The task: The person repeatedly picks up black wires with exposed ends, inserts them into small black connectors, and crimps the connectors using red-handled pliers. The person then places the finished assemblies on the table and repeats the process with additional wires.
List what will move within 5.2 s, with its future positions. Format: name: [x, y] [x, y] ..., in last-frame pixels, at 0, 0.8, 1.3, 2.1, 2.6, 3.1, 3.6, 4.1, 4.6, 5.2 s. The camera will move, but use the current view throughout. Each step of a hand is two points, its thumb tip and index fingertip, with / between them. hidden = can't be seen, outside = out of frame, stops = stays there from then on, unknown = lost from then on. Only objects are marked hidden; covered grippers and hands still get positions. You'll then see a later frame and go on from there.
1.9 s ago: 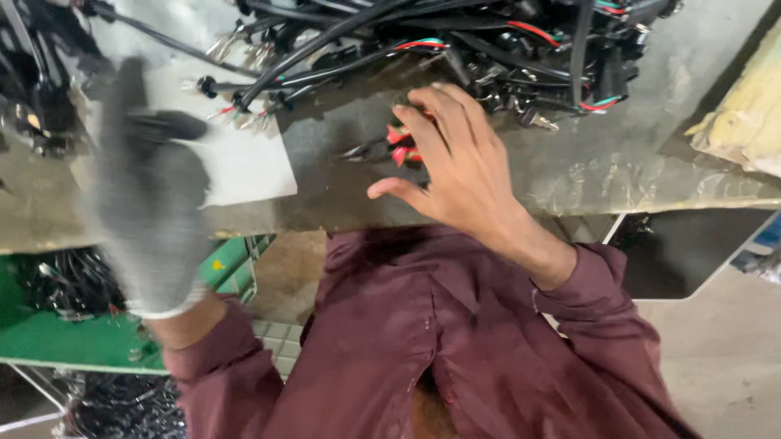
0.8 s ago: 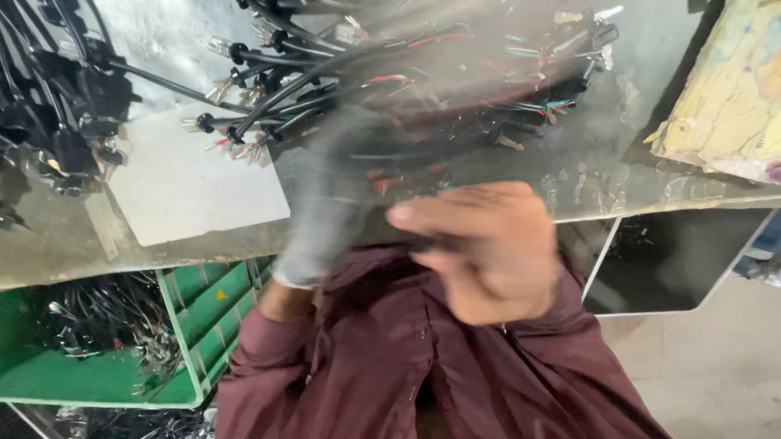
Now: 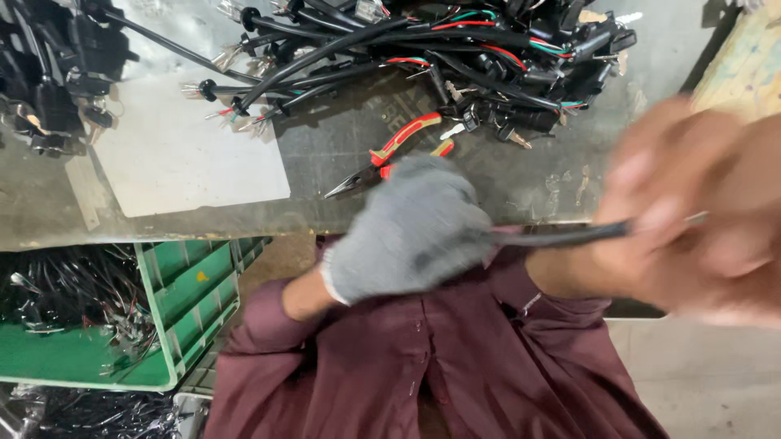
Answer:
red-handled pliers: [384, 165] [384, 165] [384, 165] [384, 165] [397, 176] [429, 185] [431, 183] [432, 197] [426, 199] [432, 186]
black cable with switch connector: [512, 238] [337, 171] [333, 138] [306, 159] [305, 115] [411, 143] [432, 148] [442, 151] [450, 142] [451, 152]
left hand: [465, 254]/[465, 228] [393, 190]/[346, 119] [398, 177]/[386, 154] [393, 211]/[388, 207] [333, 179]/[333, 145] [375, 217]/[350, 150] [392, 255]/[375, 168] [399, 216]/[362, 161] [377, 212]/[380, 163] [410, 235]/[395, 158]
right hand: [756, 257]/[727, 232] [417, 190]/[423, 149] [425, 180]/[414, 181] [398, 218]/[390, 187] [386, 198]/[398, 144] [401, 185]/[418, 160] [399, 182]/[423, 161] [412, 193]/[442, 177] [422, 207]/[433, 177] [406, 188]/[425, 169]

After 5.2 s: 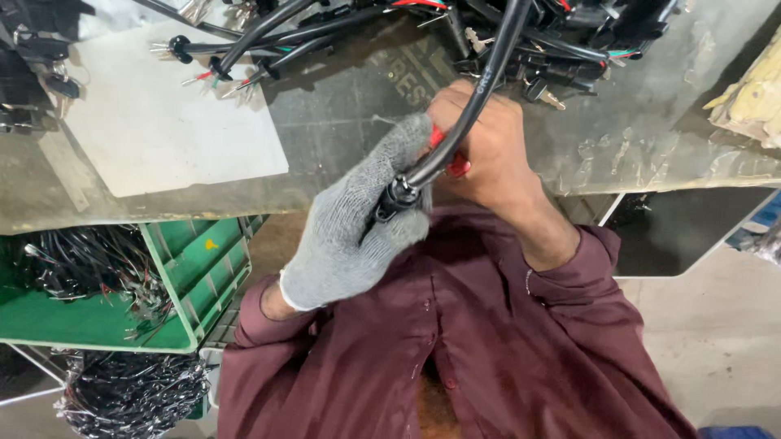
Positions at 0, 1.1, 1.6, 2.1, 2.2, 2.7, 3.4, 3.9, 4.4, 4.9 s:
red-handled pliers: [447, 154] [415, 140] stops
black cable with switch connector: hidden hidden [628, 3] [709, 35] [669, 143] [499, 79] [354, 173] [537, 219] [343, 152] [316, 128]
left hand: [422, 211]/[405, 124] [155, 86]/[69, 27] [504, 299]/[546, 265] [529, 265]/[559, 198] [535, 252]/[565, 174] [421, 181]/[428, 144] [399, 185]/[397, 163] [476, 234]/[477, 212] [400, 159]/[390, 130] [416, 167]/[389, 110]
right hand: [417, 154]/[439, 133] [500, 44]/outside [618, 21]/outside [660, 62]/[733, 16] [716, 57]/outside [481, 134]/[503, 71] [421, 210]/[434, 164] outside/[770, 219] [425, 164]/[431, 110] [439, 162]/[431, 120]

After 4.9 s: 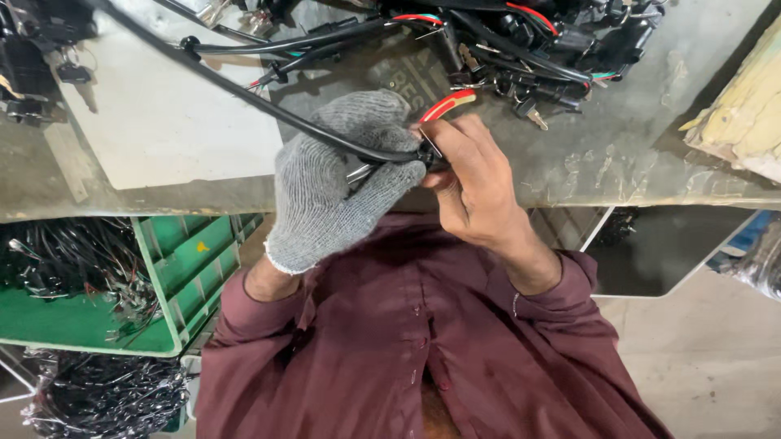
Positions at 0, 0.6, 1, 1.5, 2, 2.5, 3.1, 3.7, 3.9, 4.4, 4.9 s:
red-handled pliers: [433, 117] [433, 117] [433, 117] [433, 117] [475, 171] [444, 164] [440, 174] [428, 186] [440, 180] [422, 113] [436, 111]
black cable with switch connector: [317, 132] [308, 141] [280, 213] [303, 78] [461, 106] [473, 122] [450, 107] [489, 158] [495, 137] [70, 83] hidden
left hand: [412, 173]/[388, 117] [422, 200]/[426, 152] [399, 240]/[405, 222] [344, 141]/[359, 116] [394, 188]/[419, 142] [407, 212]/[397, 109] [402, 190]/[385, 145] [407, 242]/[413, 154] [409, 234]/[412, 144] [174, 112]/[58, 61] [424, 141]/[414, 71]
right hand: [434, 171]/[427, 129] [418, 181]/[400, 158] [403, 239]/[392, 211] [389, 195]/[436, 128] [453, 181]/[459, 161] [409, 153]/[437, 134] [438, 177]/[451, 155] [405, 163]/[427, 151] [405, 180]/[427, 158] [431, 115]/[462, 65] [588, 37]/outside

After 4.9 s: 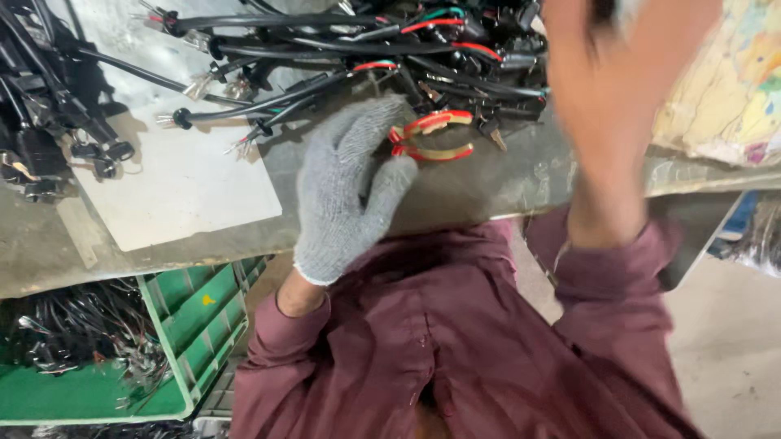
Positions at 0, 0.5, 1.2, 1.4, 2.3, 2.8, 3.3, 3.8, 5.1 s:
black cable with switch connector: [600, 18] [425, 107] [401, 211] [380, 200] [451, 234] [397, 144] [323, 216] [307, 156] [350, 117]
left hand: [403, 170]/[385, 110] [392, 219]/[396, 197] [380, 219]/[378, 195] [334, 185]/[329, 137] [513, 312]/[523, 281] [398, 207]/[411, 176] [384, 207]/[362, 187] [388, 191]/[370, 158] [365, 180]/[369, 136]
right hand: [532, 61]/[591, 9] [407, 166]/[414, 107] [403, 226]/[425, 227] [395, 231]/[409, 195] [650, 309]/[563, 288] [446, 175]/[425, 178] [423, 195]/[405, 161] [416, 196]/[407, 158] [386, 227]/[405, 154]

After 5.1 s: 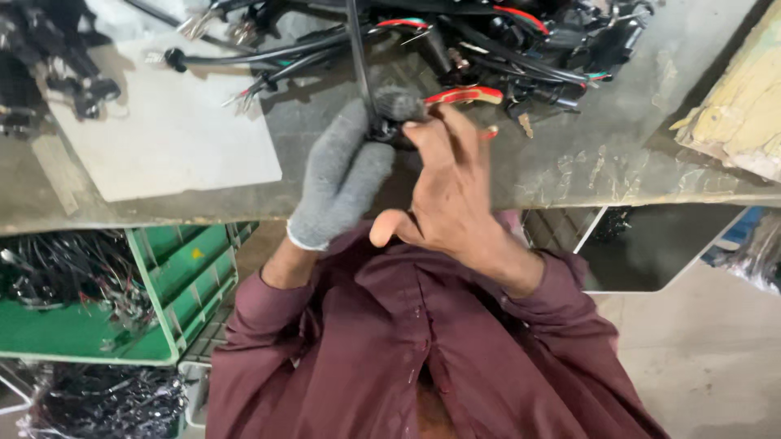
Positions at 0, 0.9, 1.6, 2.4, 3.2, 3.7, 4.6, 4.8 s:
red-handled pliers: [442, 110] [419, 168] [420, 173] [417, 172] [422, 131] stops
black cable with switch connector: [365, 79] [456, 130] [440, 118] [439, 112] [13, 95] hidden hidden hidden
black cable with switch connector: hidden hidden hidden hidden hidden hidden [364, 182] [378, 133]
left hand: [373, 151]/[384, 104] [378, 216]/[381, 162] [395, 197]/[356, 130] [390, 206]/[369, 132] [64, 96]/outside [434, 130]/[397, 31] [332, 146]/[340, 97] [374, 142]/[383, 100]
right hand: [389, 204]/[420, 128] [394, 156]/[415, 139] [409, 174]/[424, 149] [408, 168]/[427, 141] [436, 56]/[452, 27] outside [396, 208]/[409, 202] [400, 171]/[412, 157]

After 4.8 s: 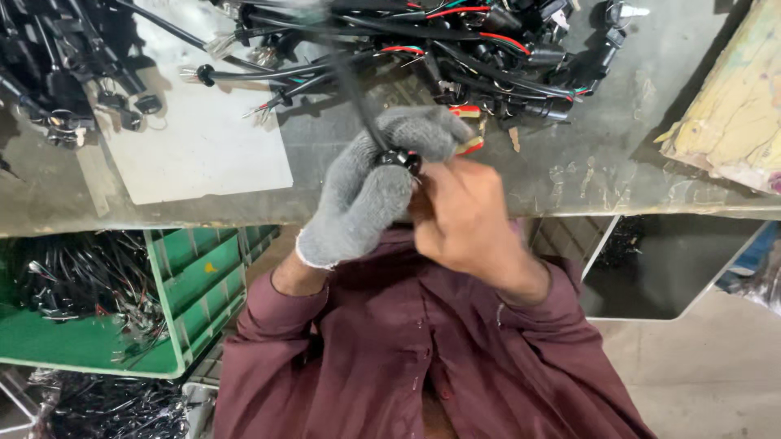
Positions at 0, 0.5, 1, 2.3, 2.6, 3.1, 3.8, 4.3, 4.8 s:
red-handled pliers: [456, 124] [456, 124] [456, 124] [456, 124] [456, 124] [456, 124] [426, 163] [420, 177] [420, 176]
black cable with switch connector: [381, 144] [518, 227] [368, 118] [384, 129] [358, 231] [324, 93] [460, 128] [430, 128] [427, 116]
left hand: [377, 151]/[386, 115] [506, 260]/[489, 208] [383, 185]/[398, 169] [416, 203]/[422, 149] [404, 261]/[412, 232] [352, 149]/[352, 111] [379, 216]/[390, 170] [399, 211]/[372, 141] [368, 203]/[361, 153]
right hand: [402, 179]/[412, 165] [768, 244]/[652, 246] [442, 144]/[416, 121] [418, 189]/[402, 175] [426, 258]/[405, 242] [384, 201]/[409, 129] [434, 164]/[426, 148] [411, 193]/[422, 154] [419, 192]/[431, 166]

